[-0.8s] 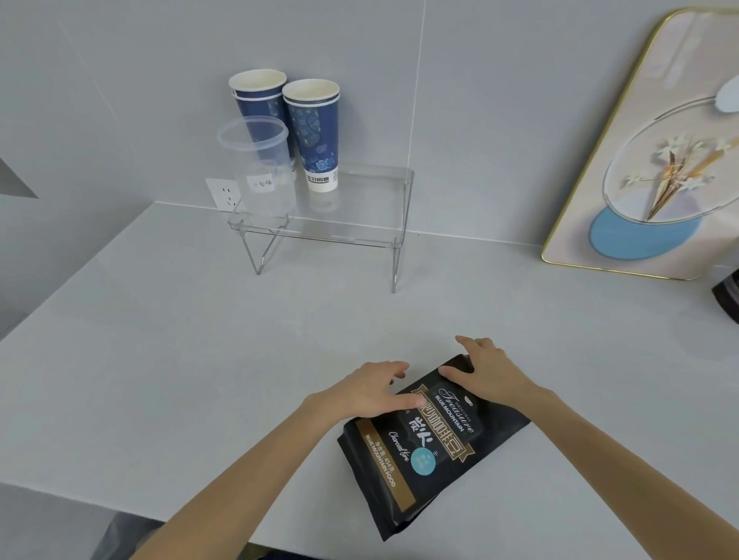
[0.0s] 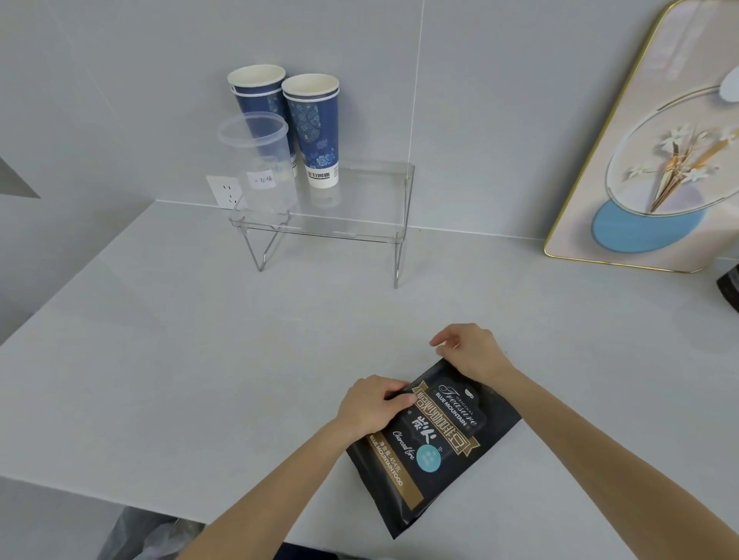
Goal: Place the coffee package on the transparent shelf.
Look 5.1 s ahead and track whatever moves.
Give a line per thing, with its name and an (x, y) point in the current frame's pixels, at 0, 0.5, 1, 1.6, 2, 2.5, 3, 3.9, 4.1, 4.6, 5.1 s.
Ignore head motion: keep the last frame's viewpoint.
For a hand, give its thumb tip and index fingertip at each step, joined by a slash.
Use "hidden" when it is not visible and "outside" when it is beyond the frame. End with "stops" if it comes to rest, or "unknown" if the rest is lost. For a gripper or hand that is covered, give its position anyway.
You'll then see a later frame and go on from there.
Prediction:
black coffee package: (432, 442) (428, 429) (394, 330) (368, 312) (360, 308) (357, 267) (352, 116) (373, 101) (377, 104) (376, 110) (375, 110)
left hand: (417, 390)/(417, 384) (402, 380)/(404, 386) (352, 336)/(358, 332) (333, 312)/(338, 308) (327, 309)/(334, 314) (322, 254)/(328, 257) (320, 110)/(327, 116) (344, 107)/(348, 114) (351, 111)/(348, 116) (356, 148)/(345, 139) (354, 147)/(341, 133)
right hand: (441, 344)/(432, 339) (468, 341)/(477, 353) (427, 245)/(421, 252) (386, 242)/(386, 220) (392, 305)/(400, 303) (393, 252)/(401, 260) (402, 103)/(408, 113) (407, 99)/(412, 107) (409, 105)/(415, 112) (409, 119)/(415, 125) (401, 128)/(410, 122)

